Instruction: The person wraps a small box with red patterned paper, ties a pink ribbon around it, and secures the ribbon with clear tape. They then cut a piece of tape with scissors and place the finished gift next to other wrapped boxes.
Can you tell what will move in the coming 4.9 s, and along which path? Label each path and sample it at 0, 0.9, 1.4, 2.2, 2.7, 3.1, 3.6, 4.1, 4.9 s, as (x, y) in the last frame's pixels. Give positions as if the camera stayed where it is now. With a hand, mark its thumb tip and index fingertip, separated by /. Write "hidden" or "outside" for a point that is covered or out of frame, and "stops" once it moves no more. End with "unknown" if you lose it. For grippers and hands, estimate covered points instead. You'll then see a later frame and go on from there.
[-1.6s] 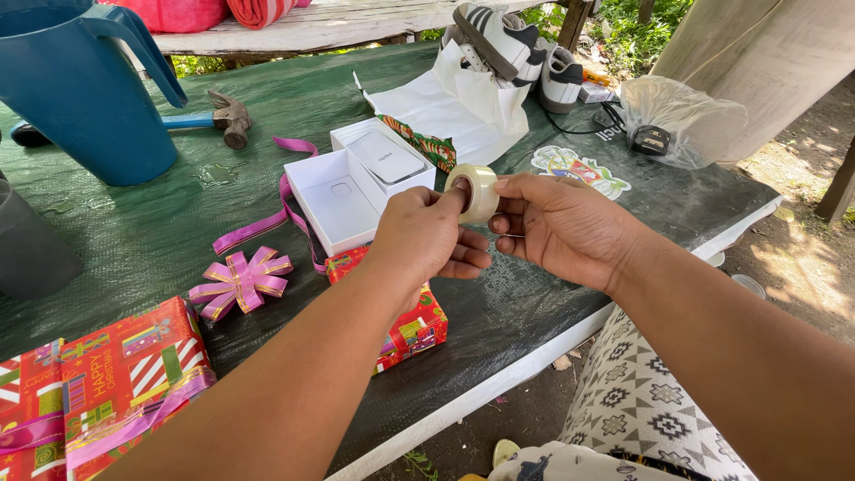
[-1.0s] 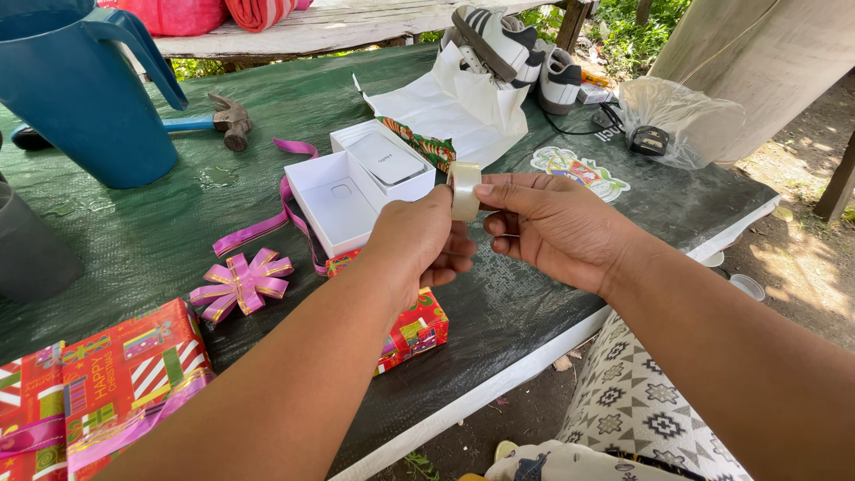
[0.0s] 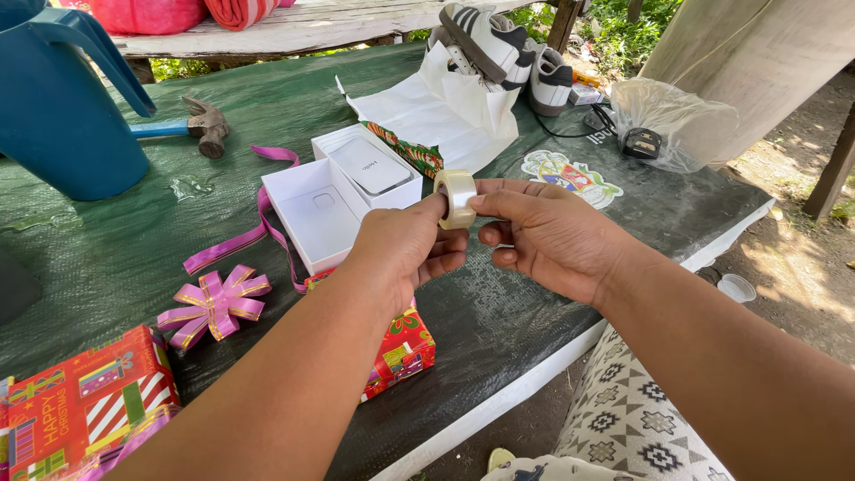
roll of clear tape: (456, 199) (466, 184) (461, 181) (459, 186) (454, 191) (483, 198) (497, 189) (504, 184) (506, 180)
left hand: (446, 192)/(458, 224) (453, 174)/(467, 214) (451, 169)/(463, 210) (449, 175)/(461, 215) (445, 181)/(467, 227) (463, 171)/(468, 147) (518, 210)/(484, 189) (529, 219)/(491, 196) (517, 210)/(492, 195)
right hand: (478, 200)/(474, 199) (488, 187)/(469, 178) (487, 190)/(458, 180) (479, 201)/(456, 188) (476, 203)/(453, 192) (508, 184)/(484, 197) (563, 161)/(545, 183) (537, 176)/(521, 189) (536, 181)/(522, 187)

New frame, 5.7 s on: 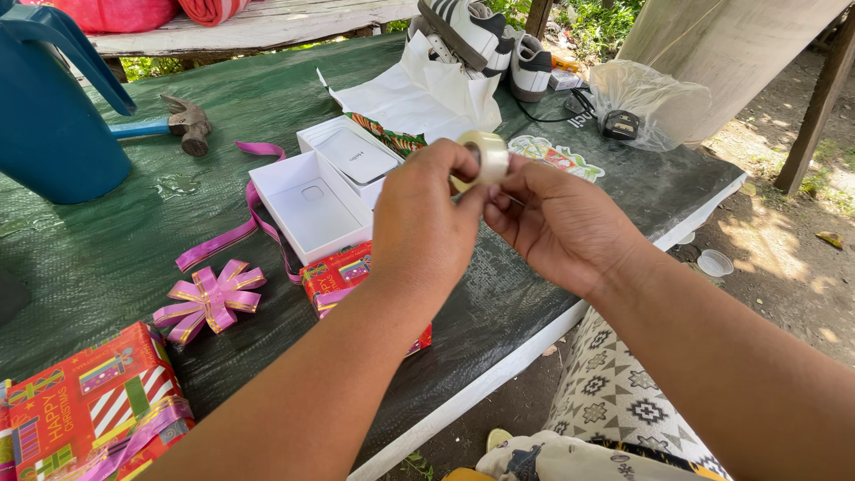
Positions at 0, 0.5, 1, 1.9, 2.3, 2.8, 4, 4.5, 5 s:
roll of clear tape: (481, 162) (457, 163) (456, 169) (469, 163) (471, 164) (458, 181) (474, 185) (475, 179) (486, 174)
left hand: (488, 187)/(469, 175) (476, 181)/(446, 172) (473, 189)/(448, 177) (493, 175)/(462, 181) (496, 176)/(465, 179) (483, 190)/(455, 197) (494, 201)/(466, 196) (492, 193)/(467, 191) (509, 188)/(482, 192)
right hand: (507, 169)/(487, 159) (491, 181)/(481, 146) (482, 178)/(490, 165) (499, 166)/(497, 159) (500, 171)/(506, 151) (487, 181)/(486, 175) (504, 180)/(508, 182) (509, 174)/(514, 165) (515, 170)/(513, 163)

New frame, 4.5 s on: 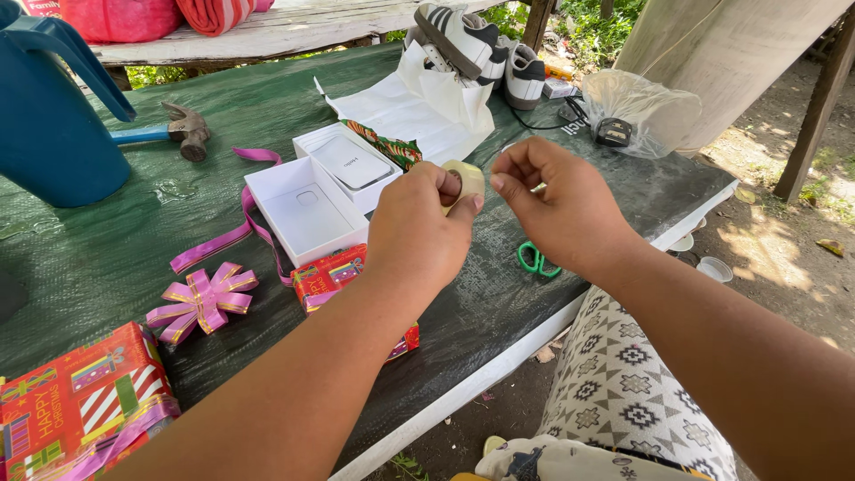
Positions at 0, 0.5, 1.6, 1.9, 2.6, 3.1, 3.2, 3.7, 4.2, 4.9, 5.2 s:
roll of clear tape: (462, 184) (472, 180) (499, 225) (487, 222) (465, 226) (450, 228) (446, 224) (439, 212) (432, 198) (442, 189) (449, 189)
green-handled scissors: (541, 250) (541, 250) (541, 250) (541, 250) (541, 250) (540, 232) (539, 233) (545, 211) (554, 200) (547, 191) (542, 182)
left hand: (478, 198)/(454, 196) (494, 193)/(469, 198) (506, 186)/(496, 180) (491, 187)/(501, 209) (472, 233)/(483, 256) (457, 194)/(468, 231) (450, 185)/(465, 225) (425, 143)/(464, 200) (417, 130)/(458, 179) (430, 133)/(466, 175) (438, 131)/(472, 170)
right hand: (495, 180)/(499, 171) (500, 176)/(498, 169) (507, 168)/(504, 176) (497, 170)/(497, 179) (571, 170)/(569, 176) (530, 262)/(562, 269) (530, 264)/(563, 266) (556, 250)/(554, 258) (583, 258)/(582, 252) (583, 255)/(582, 255) (575, 250)/(577, 249)

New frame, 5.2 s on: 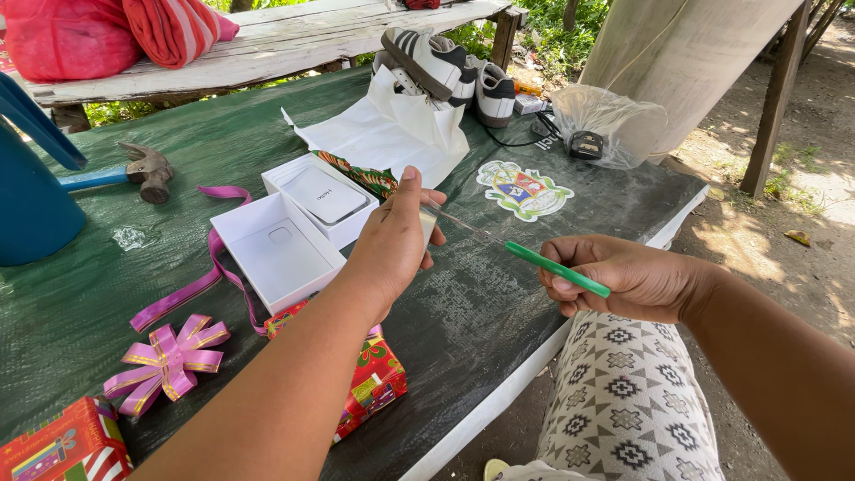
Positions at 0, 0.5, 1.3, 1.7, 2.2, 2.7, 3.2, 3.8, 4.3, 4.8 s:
roll of clear tape: (425, 227) (428, 224) (428, 220) (428, 221) (381, 237) (340, 252) (302, 265) hidden hidden (325, 271)
green-handled scissors: (518, 250) (516, 250) (518, 245) (521, 248) (500, 260) (402, 298) (387, 291) (390, 290) (391, 291) (427, 299)
left hand: (409, 171)/(447, 204) (414, 166)/(443, 189) (413, 163)/(441, 184) (410, 161)/(430, 188) (373, 204)/(337, 192) (274, 232)/(250, 235) (311, 226)/(288, 226) (336, 226)/(309, 225) (339, 233)/(319, 228) (316, 223)/(317, 226)
right hand: (559, 287)/(561, 283) (550, 285)/(560, 282) (544, 274)/(562, 279) (548, 283)/(562, 280) (528, 294)/(537, 288) (439, 303)/(442, 315) (413, 305)/(429, 316) (417, 308)/(432, 313) (411, 310)/(443, 320) (456, 312)/(482, 320)

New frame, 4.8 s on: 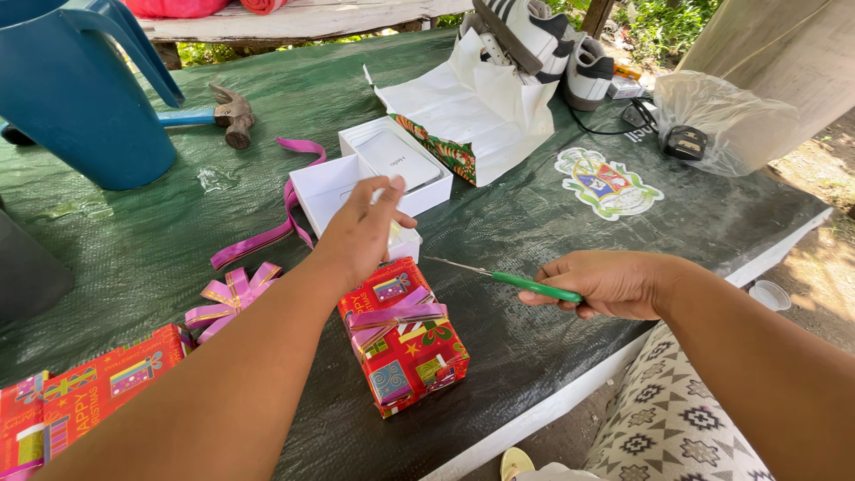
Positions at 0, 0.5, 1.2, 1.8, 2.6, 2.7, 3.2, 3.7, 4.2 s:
roll of clear tape: (395, 234) (475, 218) (529, 252) (539, 243) (470, 212) (468, 208) (476, 209) (489, 210) (493, 211)
green-handled scissors: (502, 277) (584, 203) (562, 189) (592, 165) (618, 217) (617, 234) (592, 243) stops
left hand: (396, 184)/(390, 188) (455, 143)/(454, 147) (539, 185)/(497, 150) (555, 203)/(541, 228) (476, 172)/(488, 179) (467, 168)/(486, 172) (479, 169)/(497, 174) (491, 172)/(510, 178) (495, 174)/(514, 178)
right hand: (524, 295)/(548, 307) (569, 205)/(549, 213) (549, 228)/(551, 238) (573, 207)/(562, 201) (636, 247)/(677, 285) (645, 265)/(689, 296) (619, 270)/(669, 300) (615, 256)/(665, 290) (612, 261)/(657, 298)

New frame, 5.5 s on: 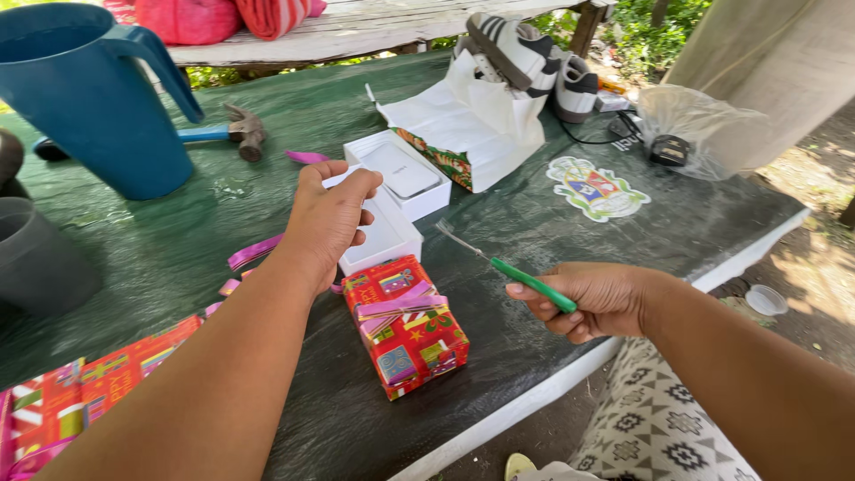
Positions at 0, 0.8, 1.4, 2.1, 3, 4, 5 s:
roll of clear tape: hidden hidden hidden hidden (384, 193) (495, 208) (510, 210)
green-handled scissors: (502, 266) (453, 269) (454, 267) (453, 272) (479, 274) (550, 158) (571, 152)
left hand: (377, 177)/(344, 164) (388, 221)/(369, 194) (400, 221)/(391, 194) (406, 223)/(404, 214) (381, 163)/(387, 155) (476, 181)/(469, 148) (488, 161)/(490, 177)
right hand: (511, 285)/(554, 304) (464, 281)/(506, 298) (465, 275)/(503, 298) (466, 278)/(503, 304) (498, 293)/(539, 303) (528, 210)/(510, 210) (531, 192)/(522, 198)

